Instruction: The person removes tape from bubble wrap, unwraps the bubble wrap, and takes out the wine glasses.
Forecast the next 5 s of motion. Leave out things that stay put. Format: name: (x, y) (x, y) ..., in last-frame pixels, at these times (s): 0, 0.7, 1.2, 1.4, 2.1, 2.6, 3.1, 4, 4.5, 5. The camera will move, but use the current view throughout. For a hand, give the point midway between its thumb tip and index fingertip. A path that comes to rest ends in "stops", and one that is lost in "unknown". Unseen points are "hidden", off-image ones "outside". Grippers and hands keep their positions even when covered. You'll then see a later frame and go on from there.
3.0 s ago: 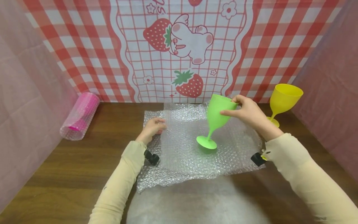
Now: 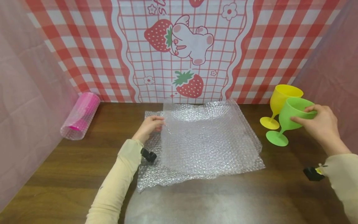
pink plastic wine glass: (83, 113) (83, 113) (83, 113) (83, 113) (84, 111) (83, 111) (85, 112) (92, 115) (104, 115) (124, 110)
pink-tinted bubble wrap sheet: (80, 117) (80, 117) (80, 117) (80, 117) (82, 114) (82, 114) (85, 115) (91, 118) (103, 118) (123, 114)
left hand: (168, 120) (157, 115) (134, 114) (123, 113) (83, 119) (80, 125) (82, 118) (90, 121) (102, 121) (119, 118)
right hand: (300, 114) (299, 108) (281, 107) (268, 109) (231, 110) (218, 116) (209, 117) (200, 115) (197, 115) (195, 113)

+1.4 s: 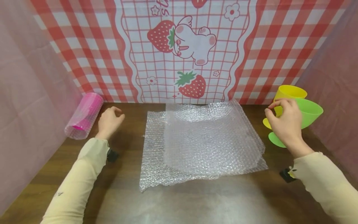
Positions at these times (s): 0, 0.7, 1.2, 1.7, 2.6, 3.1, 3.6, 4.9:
pink plastic wine glass: (86, 113) (87, 111) (87, 111) (89, 112) (95, 114) (107, 114) (127, 110) (180, 116)
pink-tinted bubble wrap sheet: (83, 116) (86, 113) (85, 114) (89, 115) (94, 118) (106, 117) (125, 114) (177, 121)
left hand: (126, 113) (86, 119) (84, 125) (86, 118) (94, 121) (105, 121) (122, 118) (171, 126)
right hand: (271, 109) (234, 111) (221, 116) (211, 117) (202, 115) (199, 115) (197, 113) (193, 106)

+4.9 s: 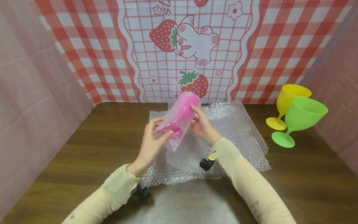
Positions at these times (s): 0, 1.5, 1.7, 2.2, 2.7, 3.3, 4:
pink plastic wine glass: (182, 116) (213, 129) (213, 130) (211, 131) stops
pink-tinted bubble wrap sheet: (179, 121) (215, 135) (215, 136) (212, 137) (212, 136) stops
left hand: (173, 126) (211, 147) (210, 147) (202, 119) (206, 109) (204, 112) (202, 115)
right hand: (195, 106) (216, 119) (216, 121) (214, 122) (213, 121) stops

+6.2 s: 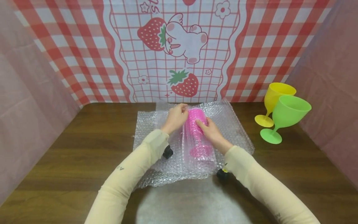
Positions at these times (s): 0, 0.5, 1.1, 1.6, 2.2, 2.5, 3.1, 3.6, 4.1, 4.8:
pink plastic wine glass: (198, 129) (198, 129) (197, 128) (196, 128) (196, 128) (197, 128) (198, 128) (206, 128) stops
left hand: (191, 108) (190, 109) (191, 108) (192, 107) (187, 107) (185, 107) (181, 108) (178, 109) (174, 111) (175, 112)
right hand: (203, 119) (203, 119) (205, 110) (196, 108) (199, 111) (200, 111) (206, 112) (211, 112) (217, 111) (225, 113)

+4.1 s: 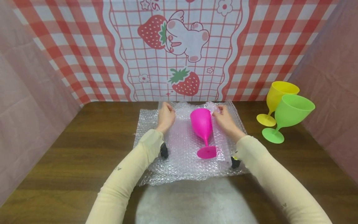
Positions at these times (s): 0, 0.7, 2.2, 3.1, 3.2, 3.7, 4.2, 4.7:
pink plastic wine glass: (202, 129) (202, 129) (202, 129) (202, 129) (202, 129) (206, 129) (204, 129) (209, 124)
pink-tinted bubble wrap sheet: (198, 137) (202, 138) (203, 139) (205, 139) (205, 140) (203, 141) (208, 142) (208, 142)
left hand: (175, 111) (176, 111) (175, 120) (177, 117) (177, 116) (175, 116) stops
right hand: (219, 110) (227, 112) (231, 122) (231, 118) (230, 116) (210, 113) (205, 116) (212, 111)

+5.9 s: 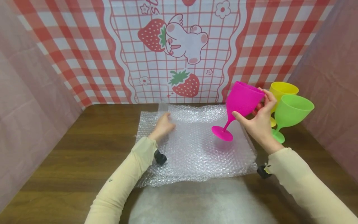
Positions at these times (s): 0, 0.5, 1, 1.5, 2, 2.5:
pink plastic wine glass: (239, 105) (263, 107) (292, 119) (307, 130) (312, 135) hidden
right hand: (251, 101) (275, 105) (301, 119) (312, 128) (317, 131) unknown

